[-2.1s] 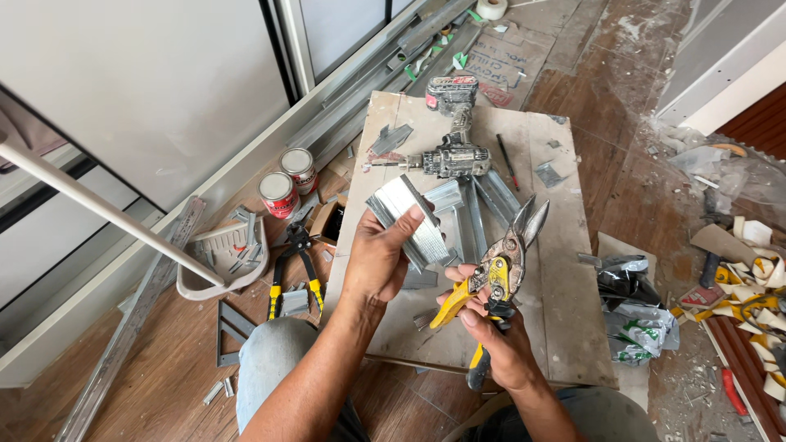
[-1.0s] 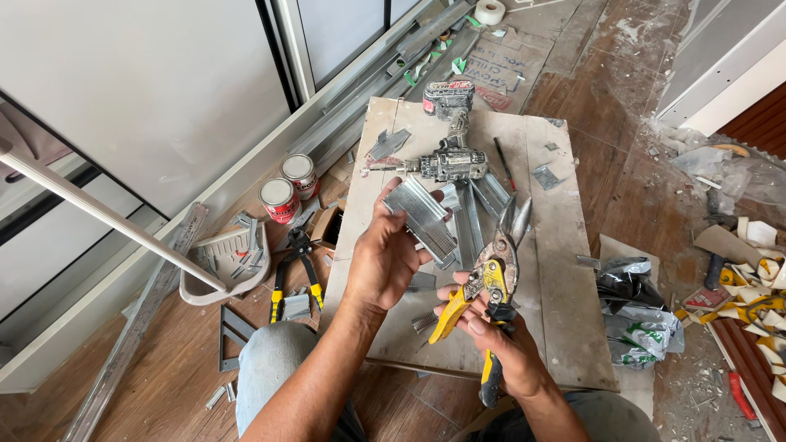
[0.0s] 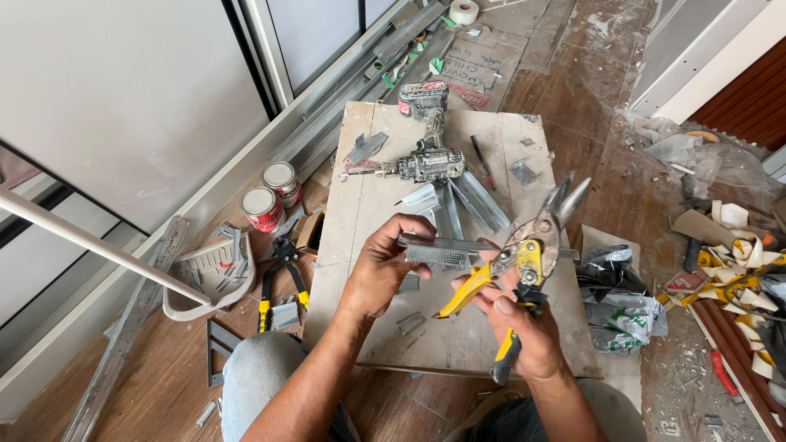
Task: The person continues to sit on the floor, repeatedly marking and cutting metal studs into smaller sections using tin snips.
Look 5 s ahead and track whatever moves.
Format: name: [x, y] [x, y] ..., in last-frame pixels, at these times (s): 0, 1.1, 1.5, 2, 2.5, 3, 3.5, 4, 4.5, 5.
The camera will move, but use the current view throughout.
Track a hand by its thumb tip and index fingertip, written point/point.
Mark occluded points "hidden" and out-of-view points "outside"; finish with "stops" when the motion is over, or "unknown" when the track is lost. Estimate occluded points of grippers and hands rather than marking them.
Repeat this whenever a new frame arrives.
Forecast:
yellow-handled tin snips: [528, 260] [529, 263] [500, 296] [479, 322] [393, 339] [408, 322] stops
short galvanized metal stud piece: [442, 252] [477, 250] [465, 263] [383, 236] [342, 238] [372, 237] [380, 239] [379, 240] [374, 243] [373, 243]
left hand: [421, 260]/[430, 240] [460, 264]/[445, 229] [442, 267]/[470, 245] [325, 223]/[381, 203] [280, 227]/[341, 204] [317, 224]/[363, 234] [327, 226]/[370, 239] [327, 229]/[368, 238] [325, 236]/[362, 243] [326, 237]/[358, 246]
right hand: [503, 303]/[495, 254] [496, 301]/[495, 290] [471, 342]/[464, 282] [463, 382]/[441, 316] [386, 390]/[381, 337] [398, 370]/[397, 324] [401, 369]/[399, 330] [401, 369]/[399, 328] [399, 369]/[401, 344] [400, 368]/[403, 361]

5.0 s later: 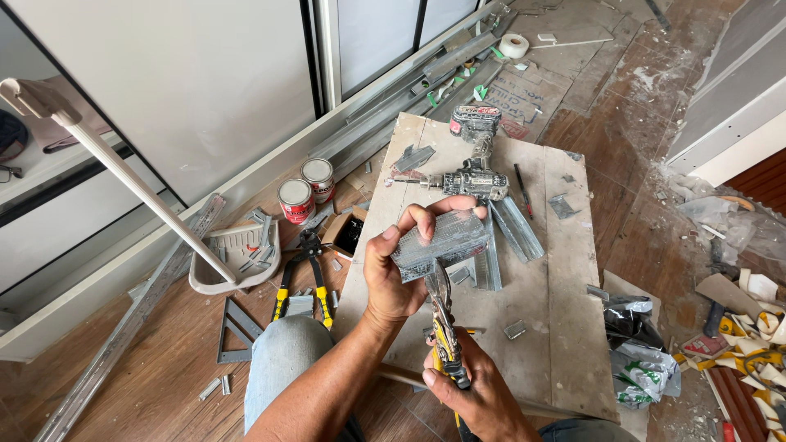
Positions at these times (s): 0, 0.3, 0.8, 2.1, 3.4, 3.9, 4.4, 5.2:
yellow-handled tin snips: [443, 331] [445, 331] [443, 333] [492, 312] [464, 304] stops
short galvanized metal stud piece: [440, 244] [446, 245] [429, 224] [421, 204] [421, 201] [426, 203] [425, 204] [430, 209]
left hand: [399, 231]/[424, 245] [406, 230]/[429, 244] [416, 250]/[416, 221] [428, 220]/[421, 185] [435, 218]/[420, 190] [438, 219]/[425, 193] [437, 221]/[425, 188] [444, 224]/[435, 189]
right hand: [431, 372]/[433, 366] [422, 367]/[430, 348] [427, 378]/[418, 330] [478, 352]/[464, 309] [448, 346]/[457, 307] [451, 341]/[458, 303] [451, 343]/[455, 311] [452, 339]/[456, 303]

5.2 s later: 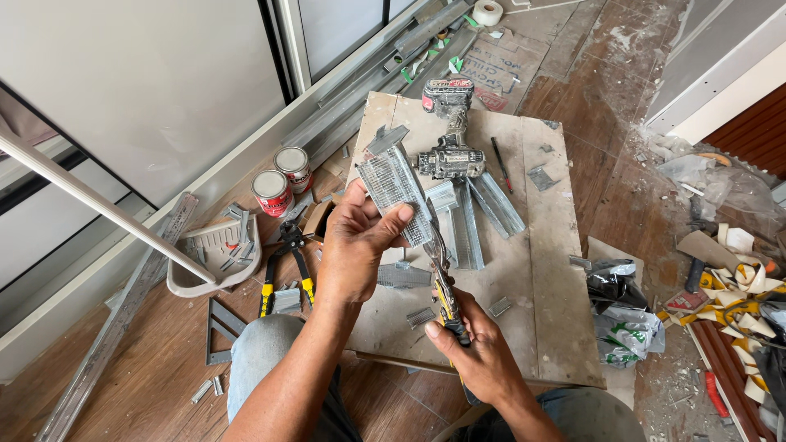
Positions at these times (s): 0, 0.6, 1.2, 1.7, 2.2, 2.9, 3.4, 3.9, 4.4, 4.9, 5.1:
short galvanized metal stud piece: [397, 194] [406, 201] [402, 199] [408, 200] [413, 205] [396, 213] stops
left hand: [412, 209]/[400, 173] [421, 216]/[409, 181] [416, 215]/[402, 176] [421, 217]/[409, 176] [425, 224]/[414, 180] [402, 212]/[388, 187] [397, 219]/[375, 199] [397, 211]/[379, 195] [399, 217]/[389, 186] [398, 214]/[373, 202] [397, 211]/[372, 209]

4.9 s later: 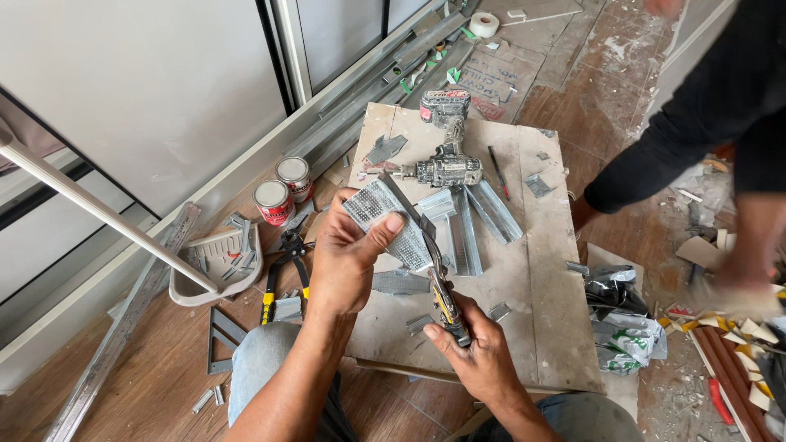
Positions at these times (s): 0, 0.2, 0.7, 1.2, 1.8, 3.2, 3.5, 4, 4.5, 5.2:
yellow-handled tin snips: [443, 295] [446, 289] [443, 292] [444, 288] [462, 289] [446, 284] [458, 273] [512, 253] [523, 271] [548, 295]
short galvanized metal stud piece: [389, 222] [390, 222] [395, 222] [410, 222] [389, 211] [357, 205] [370, 196] [370, 211] [374, 210] [380, 222]
small bent metal offcut: hidden hidden hidden hidden hidden [401, 216] [402, 216] [522, 189] [559, 246] [559, 246]
left hand: [396, 221]/[373, 209] [396, 217]/[371, 216] [400, 221]/[382, 206] [414, 223]/[391, 222] [389, 207]/[387, 196] [365, 205]/[341, 198] [374, 210]/[364, 205] [373, 212]/[366, 189] [376, 210]/[363, 191] [386, 221]/[371, 176]
right hand: [431, 329]/[440, 296] [433, 323]/[449, 291] [430, 325]/[436, 295] [436, 314]/[461, 289] [463, 327]/[468, 309] [446, 329]/[452, 286] [461, 313]/[482, 272] [500, 284]/[484, 269] [497, 303]/[503, 295] [569, 279]/[548, 283]

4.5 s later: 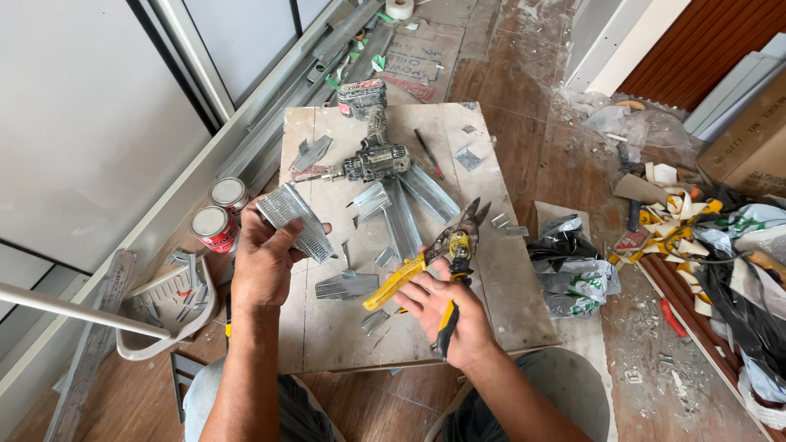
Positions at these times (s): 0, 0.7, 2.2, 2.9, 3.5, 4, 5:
yellow-handled tin snips: [453, 249] [490, 265] [479, 237] [414, 291] [399, 299] [399, 292] [393, 293]
short galvanized metal stud piece: [296, 221] [306, 231] [404, 244] [313, 228] [325, 220] [342, 213] [345, 215]
left hand: [297, 221]/[281, 204] [310, 229]/[288, 187] [414, 271]/[399, 232] [331, 261]/[281, 214] [322, 252]/[303, 207] [326, 223]/[324, 207] [346, 242]/[325, 209]
right hand: [434, 286]/[440, 277] [505, 245]/[489, 253] [463, 289]/[468, 273] [400, 339]/[402, 277] [389, 348]/[386, 289] [391, 341]/[390, 297] [386, 341]/[380, 305]

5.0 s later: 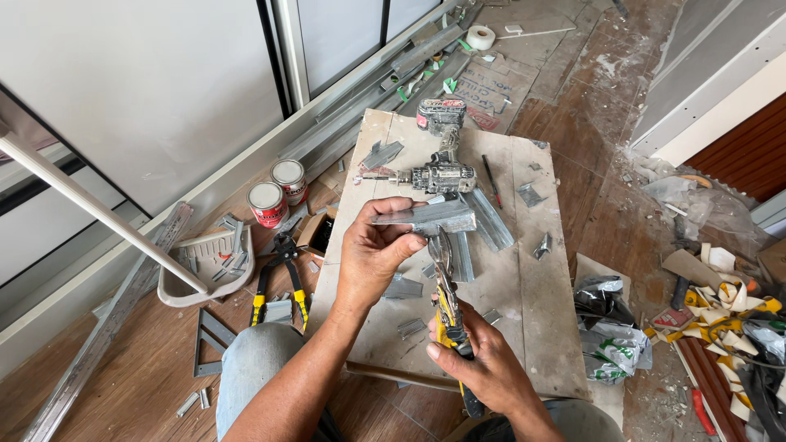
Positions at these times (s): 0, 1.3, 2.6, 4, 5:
yellow-handled tin snips: [447, 302] [442, 302] [429, 303] stops
short galvanized metal stud piece: [425, 217] [419, 216] [402, 219] stops
left hand: [421, 242]/[406, 207] [424, 238]/[400, 205] [398, 226]/[386, 211] [394, 230]/[383, 217] [394, 230]/[394, 233]
right hand: [433, 346]/[431, 311] [428, 346]/[434, 300] [414, 342]/[422, 303] [421, 333]/[422, 306] [418, 338]/[419, 329]

